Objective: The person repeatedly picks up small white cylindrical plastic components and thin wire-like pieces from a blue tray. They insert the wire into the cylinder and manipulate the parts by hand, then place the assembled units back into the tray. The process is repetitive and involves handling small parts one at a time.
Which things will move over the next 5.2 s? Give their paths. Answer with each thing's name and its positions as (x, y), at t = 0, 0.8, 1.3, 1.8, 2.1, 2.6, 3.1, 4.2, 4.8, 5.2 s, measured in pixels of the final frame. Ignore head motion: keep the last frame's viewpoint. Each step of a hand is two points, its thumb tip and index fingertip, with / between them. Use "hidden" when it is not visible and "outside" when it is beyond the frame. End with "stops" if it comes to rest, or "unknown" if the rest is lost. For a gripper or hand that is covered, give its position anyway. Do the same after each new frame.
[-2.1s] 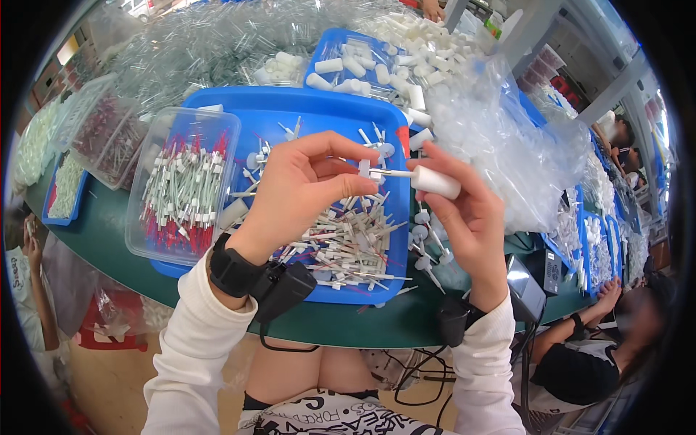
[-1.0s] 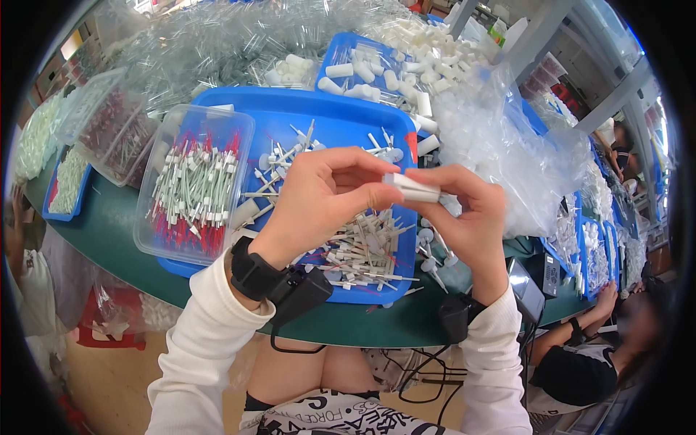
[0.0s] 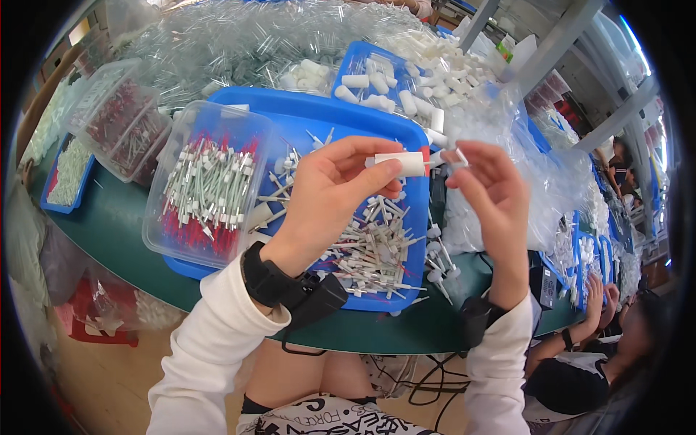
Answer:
white plastic cylinder: (400, 164) (407, 186) (426, 201) (428, 204) (430, 206) (434, 206) (440, 212) (434, 216) (440, 215) (437, 221)
translucent round end cap: (370, 163) (391, 182) (402, 193) (406, 196) (407, 199) (410, 194) (414, 204) (407, 211) stops
translucent end plug with stem: (449, 158) (433, 187) hidden hidden hidden (456, 219) hidden hidden (463, 226) (460, 231)
left hand: (392, 166)/(396, 149) (398, 184)/(405, 172) (394, 204)/(401, 180) (390, 206)/(406, 186) (389, 206)/(408, 189) (397, 209)/(410, 181) (401, 220)/(412, 195) (391, 221)/(406, 199) (402, 223)/(414, 190) (394, 223)/(412, 202)
right hand: (459, 175)/(460, 142) (432, 213)/(442, 181) (427, 217)/(438, 186) (429, 218)/(430, 191) (428, 217)/(435, 191) (425, 221)/(432, 189) (429, 223)/(440, 196) (421, 227)/(435, 200) stops

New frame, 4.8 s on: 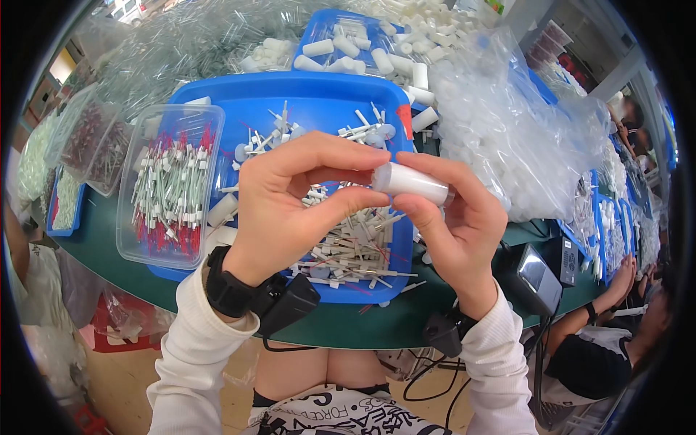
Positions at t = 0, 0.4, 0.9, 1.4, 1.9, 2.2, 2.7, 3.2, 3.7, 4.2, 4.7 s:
white plastic cylinder: (416, 185) (415, 193) (416, 184) (446, 205) (450, 206) (455, 207) (425, 207) (431, 214) (436, 205) (428, 203) (442, 208)
translucent round end cap: (382, 177) (381, 183) (415, 161) (452, 188) (452, 190) (444, 186) (429, 178) (436, 195) (438, 187) (432, 178) (445, 193)
left hand: (370, 199)/(377, 156) (363, 201)/(377, 172) (373, 180)/(369, 131) (358, 161)/(358, 138) (361, 161)/(369, 145) (364, 163)/(373, 147) (359, 162)/(371, 146) (361, 164)/(372, 148) (361, 164)/(375, 150) (361, 164)/(374, 152) (366, 167)/(376, 154)
right hand: (400, 200)/(409, 159) (397, 203)/(405, 165) (431, 170)/(395, 177) (464, 171)/(452, 214) (453, 182)/(454, 227) (459, 178)/(456, 227) (453, 166)/(400, 193) (452, 170)/(428, 221) (453, 174)/(441, 219) (452, 156)/(418, 194) (456, 174)/(446, 220)

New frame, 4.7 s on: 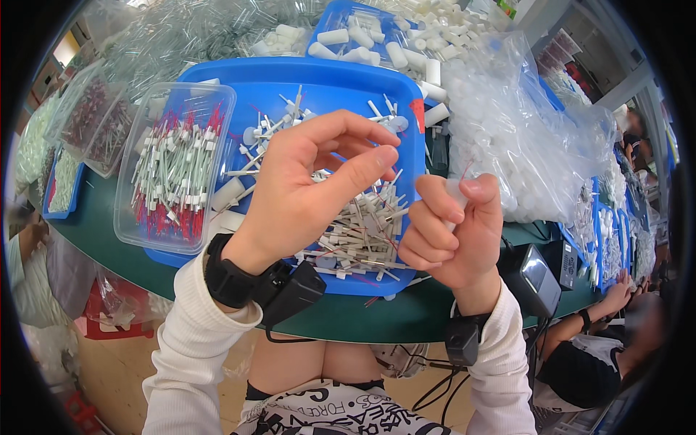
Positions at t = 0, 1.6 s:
white plastic cylinder: (454, 201) (414, 150)
translucent round end cap: (457, 187) (384, 137)
left hand: (383, 155)/(391, 143) (373, 158)/(376, 125)
right hand: (469, 169)/(457, 214) (450, 161)/(434, 164)

